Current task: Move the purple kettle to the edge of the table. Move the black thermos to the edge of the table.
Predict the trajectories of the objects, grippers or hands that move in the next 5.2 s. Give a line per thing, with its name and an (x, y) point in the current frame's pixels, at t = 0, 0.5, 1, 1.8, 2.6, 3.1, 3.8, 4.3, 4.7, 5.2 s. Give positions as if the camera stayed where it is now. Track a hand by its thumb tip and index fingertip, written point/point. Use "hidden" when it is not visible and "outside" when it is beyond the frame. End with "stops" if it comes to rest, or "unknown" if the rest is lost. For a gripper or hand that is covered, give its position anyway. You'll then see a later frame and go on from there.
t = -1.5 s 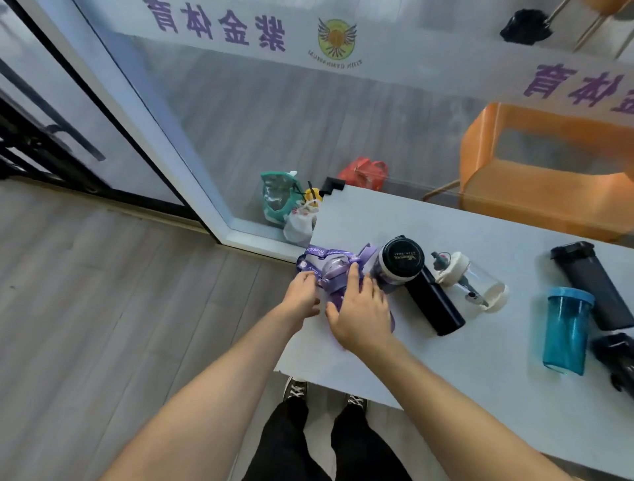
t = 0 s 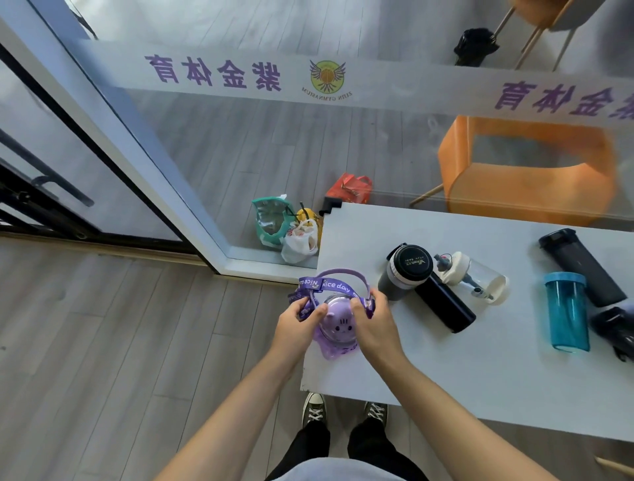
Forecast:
purple cartoon bottle with strap: (337, 319) (317, 263) (365, 195) (359, 203) stops
black tumbler with silver band: (405, 271) (405, 271) (405, 271) (405, 271) (405, 271) (405, 271) (402, 269) (424, 204) (430, 197) (428, 193)
left hand: (326, 307)/(320, 301) (311, 241)/(303, 233) (359, 185)/(351, 177) (358, 178)/(345, 172) (354, 179)/(343, 176) (369, 232)/(370, 227) (399, 267)/(397, 259) (414, 206)/(420, 196) (418, 202)/(423, 191) (416, 197)/(418, 185)
right hand: (357, 298)/(366, 291) (317, 241)/(338, 231) (370, 182)/(384, 175) (367, 184)/(385, 176) (370, 180)/(387, 173) (435, 231)/(435, 232) (417, 269)/(418, 270) (445, 196)/(441, 199) (444, 186)/(436, 193) (439, 184)/(434, 190)

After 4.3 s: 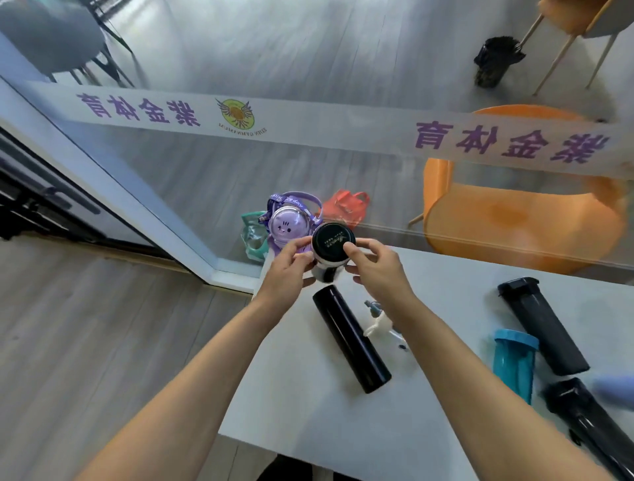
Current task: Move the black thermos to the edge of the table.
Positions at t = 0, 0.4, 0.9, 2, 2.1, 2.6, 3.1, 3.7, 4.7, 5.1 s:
black tumbler with silver band: (331, 250) (351, 239) (353, 234) (349, 237) (349, 236) (354, 239) stops
tall black thermos: (352, 338) (352, 338) (352, 338) (301, 357) (302, 339) (304, 316) (355, 287) (415, 250) (422, 247) (421, 247)
left hand: (312, 254)/(321, 242) (333, 245)/(342, 233) (334, 239)/(343, 224) (312, 330)/(286, 293) (314, 326)/(286, 283) (315, 321)/(297, 279) (360, 305)/(352, 263) (377, 267)/(401, 239) (396, 269)/(411, 236) (434, 315)/(454, 307)
right hand: (346, 244)/(349, 246) (361, 229)/(362, 234) (364, 225)/(367, 228) (342, 246)/(376, 212) (335, 239)/(366, 200) (342, 241)/(378, 207) (344, 297)/(362, 259) (413, 258)/(427, 224) (425, 257)/(454, 220) (515, 316)/(524, 298)

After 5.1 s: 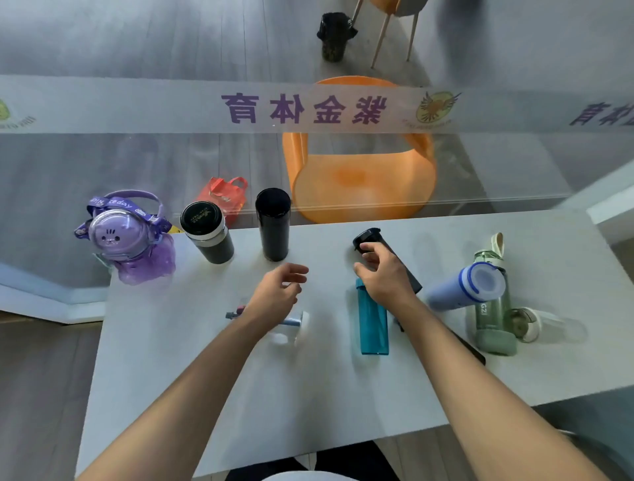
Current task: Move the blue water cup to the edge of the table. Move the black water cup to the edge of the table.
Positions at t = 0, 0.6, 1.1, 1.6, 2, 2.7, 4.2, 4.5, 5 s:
teal blue water cup: (372, 319) (385, 313) (374, 257) (361, 243) (353, 217) (348, 220) (337, 227) stops
smoky black water cup: (387, 258) (387, 258) (387, 258) (379, 261) (388, 220) (390, 218) (415, 215) (401, 221) (412, 219)
white cup with blue-rimmed lid: (466, 288) (466, 288) (466, 288) (466, 288) (466, 288) (466, 288) (466, 288) (450, 287) (440, 227)
left hand: (291, 286)/(308, 273) (359, 312)/(355, 303) (374, 271)/(340, 243) (365, 264)/(340, 232) (358, 238)/(338, 206) (353, 239)/(334, 203) (435, 240)/(436, 203) (414, 229)/(410, 197) (421, 225)/(423, 198)
right hand: (356, 265)/(362, 248) (374, 303)/(379, 298) (369, 273)/(365, 248) (368, 260)/(384, 247) (377, 225)/(393, 206) (379, 234)/(398, 209) (489, 294)/(518, 279) (471, 298)/(489, 259) (461, 239)/(465, 204)

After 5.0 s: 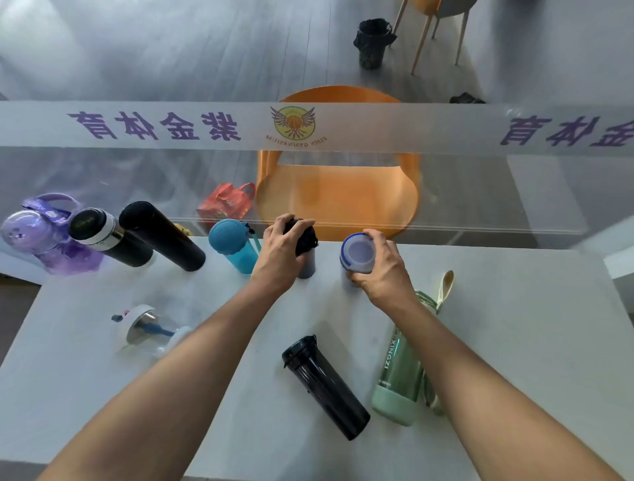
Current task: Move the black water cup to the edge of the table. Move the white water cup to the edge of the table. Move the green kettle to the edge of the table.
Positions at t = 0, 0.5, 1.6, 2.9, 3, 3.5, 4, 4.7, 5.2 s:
green bottle with loop strap: (404, 364) (404, 364) (406, 357) (436, 249) (435, 250) (429, 251) stops
transparent cup with beige sleeve: (434, 397) (434, 397) (434, 397) (434, 397) (434, 397) (464, 358) (475, 336) (495, 280) (494, 269)
left hand: (305, 253)/(310, 223) (303, 252)/(311, 223) (396, 323)/(402, 324) (408, 266)/(422, 245) (408, 266)/(421, 245) (425, 362)/(434, 359) (455, 355)/(454, 335) (485, 303)/(488, 271) (480, 297)/(481, 266)
right hand: (348, 275)/(365, 235) (345, 263)/(362, 223) (419, 321)/(419, 329) (427, 261)/(450, 232) (426, 264)/(448, 233) (469, 373)/(477, 338) (485, 365)/(493, 329) (494, 302)/(514, 278) (495, 299)/(512, 272)

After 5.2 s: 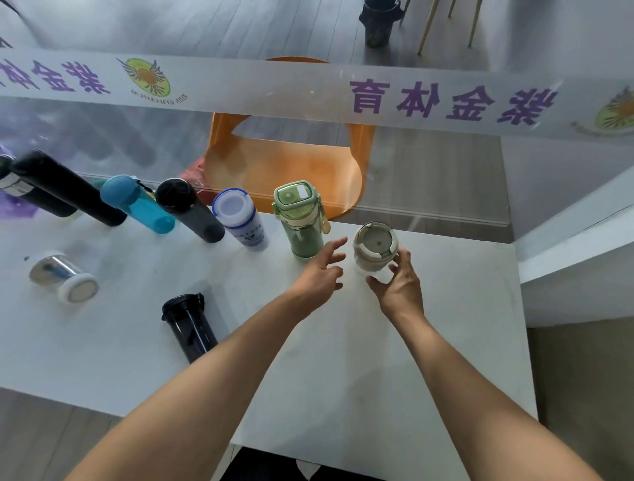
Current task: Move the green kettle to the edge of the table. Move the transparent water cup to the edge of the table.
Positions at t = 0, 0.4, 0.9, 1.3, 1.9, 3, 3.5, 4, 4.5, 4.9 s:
glossy black bottle with lid: (190, 329) (190, 329) (178, 344) (220, 320) (405, 311) (453, 251) (445, 253) stops
left hand: (336, 270)/(347, 241) (207, 318)/(217, 304) (168, 333)/(170, 312) (204, 311)/(217, 288) (374, 328)/(395, 297) (377, 257)/(396, 213) (377, 264)/(383, 230) (216, 323)/(219, 290) outside outside
right hand: (368, 277)/(391, 252) (292, 319)/(300, 306) (188, 332)/(202, 319) (221, 321)/(251, 296) (385, 323)/(420, 302) (445, 266)/(469, 243) (437, 290)/(451, 276) (271, 317)/(279, 289) (55, 329)/(57, 297) (24, 283)/(31, 258)

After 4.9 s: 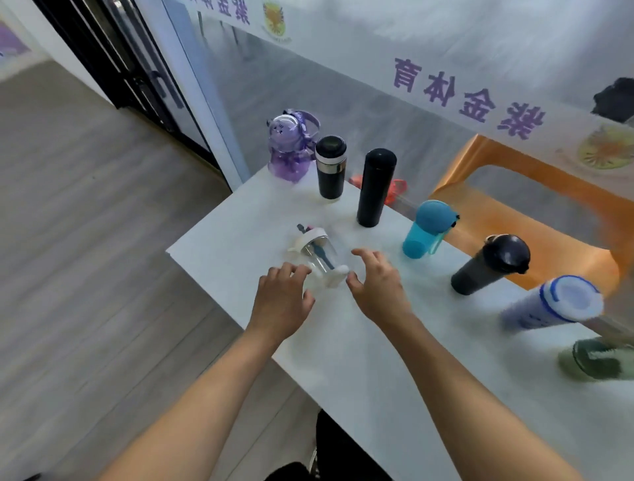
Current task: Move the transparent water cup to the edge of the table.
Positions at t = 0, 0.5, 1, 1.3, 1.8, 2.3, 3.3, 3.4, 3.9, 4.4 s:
clear straw cup with white lid: (322, 256) (319, 258) (331, 260) (362, 275) (494, 386) outside outside outside outside outside
left hand: (306, 289)/(305, 271) (305, 245)/(297, 238) (318, 249)/(322, 236) (345, 276)/(346, 239) (494, 399)/(498, 377) outside outside outside outside outside
right hand: (346, 269)/(352, 246) (316, 232)/(324, 228) (338, 245)/(348, 243) (364, 278)/(375, 270) (537, 430)/(543, 416) outside outside outside outside outside

